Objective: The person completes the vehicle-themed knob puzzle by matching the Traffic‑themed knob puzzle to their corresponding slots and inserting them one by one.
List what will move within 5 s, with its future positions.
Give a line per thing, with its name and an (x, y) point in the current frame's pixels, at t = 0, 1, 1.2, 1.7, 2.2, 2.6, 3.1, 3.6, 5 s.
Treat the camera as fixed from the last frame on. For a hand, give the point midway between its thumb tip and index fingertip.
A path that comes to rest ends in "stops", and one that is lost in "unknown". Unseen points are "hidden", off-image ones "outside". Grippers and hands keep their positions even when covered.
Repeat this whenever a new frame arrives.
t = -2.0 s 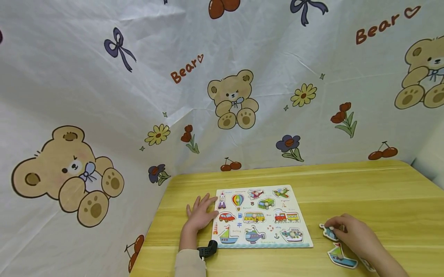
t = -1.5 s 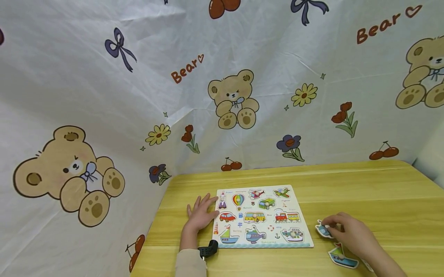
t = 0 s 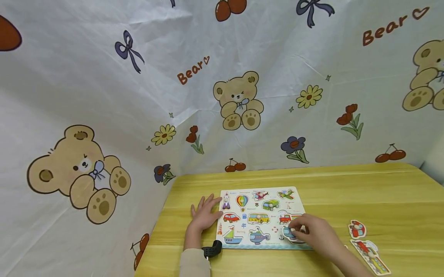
blue submarine puzzle piece: (291, 233) (270, 234) (267, 236) (259, 237) stops
right hand: (294, 233) (274, 235) (271, 236) (263, 236) (259, 238) (259, 238) (259, 236) (277, 223) (356, 220)

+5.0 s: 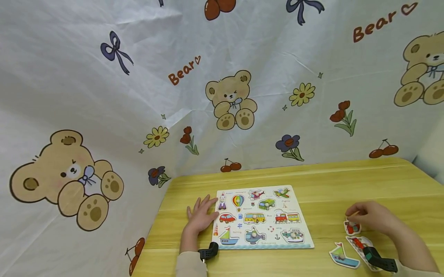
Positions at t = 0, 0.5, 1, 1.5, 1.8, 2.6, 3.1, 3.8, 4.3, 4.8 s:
red car puzzle piece: (352, 227) (352, 227) (352, 227) (348, 221) (346, 218) (334, 211) (324, 208) (286, 211) (264, 210) (245, 212)
right hand: (351, 217) (349, 223) (350, 223) (347, 219) (344, 216) (336, 211) (326, 209) (288, 214) (266, 213) (247, 214)

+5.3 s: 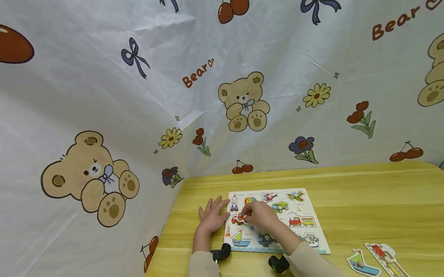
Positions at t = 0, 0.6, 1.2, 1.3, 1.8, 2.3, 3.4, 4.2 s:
right hand: (247, 220) (241, 221) (240, 221) (240, 221) (239, 222) (239, 222) (259, 219) (294, 224)

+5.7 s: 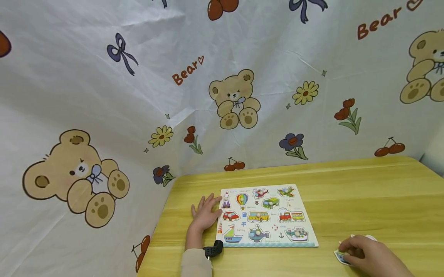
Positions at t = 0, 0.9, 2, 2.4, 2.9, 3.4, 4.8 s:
sailboat puzzle piece: (345, 257) (344, 255) (286, 229) (265, 227) (241, 231) (232, 235) (231, 237)
right hand: (343, 256) (343, 255) (285, 229) (265, 228) (242, 233) (233, 236) (231, 240)

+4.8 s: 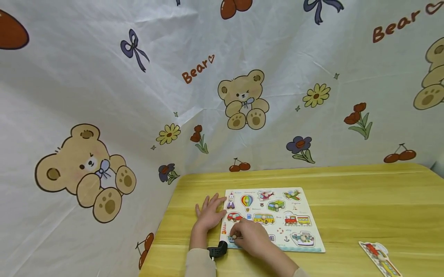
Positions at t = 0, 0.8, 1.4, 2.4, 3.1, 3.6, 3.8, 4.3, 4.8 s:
train puzzle piece: (379, 259) (379, 259) (379, 259) (379, 259) (379, 259) (381, 260) (380, 260) (376, 254) (361, 238)
right hand: (235, 241) (246, 239) (265, 238) (328, 242) (367, 250) (373, 257) (374, 258) (371, 254) (361, 240)

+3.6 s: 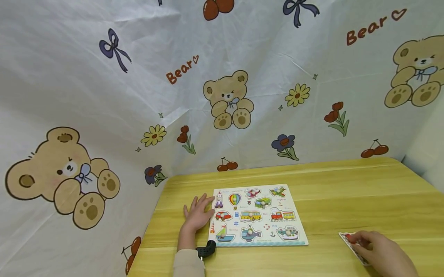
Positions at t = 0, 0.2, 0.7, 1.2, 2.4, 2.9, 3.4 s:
train puzzle piece: (356, 248) (356, 248) (352, 243) (339, 229) (293, 216) (283, 216) (281, 216)
right hand: (352, 247) (353, 248) (350, 244) (341, 231) (296, 219) (287, 218) (283, 218)

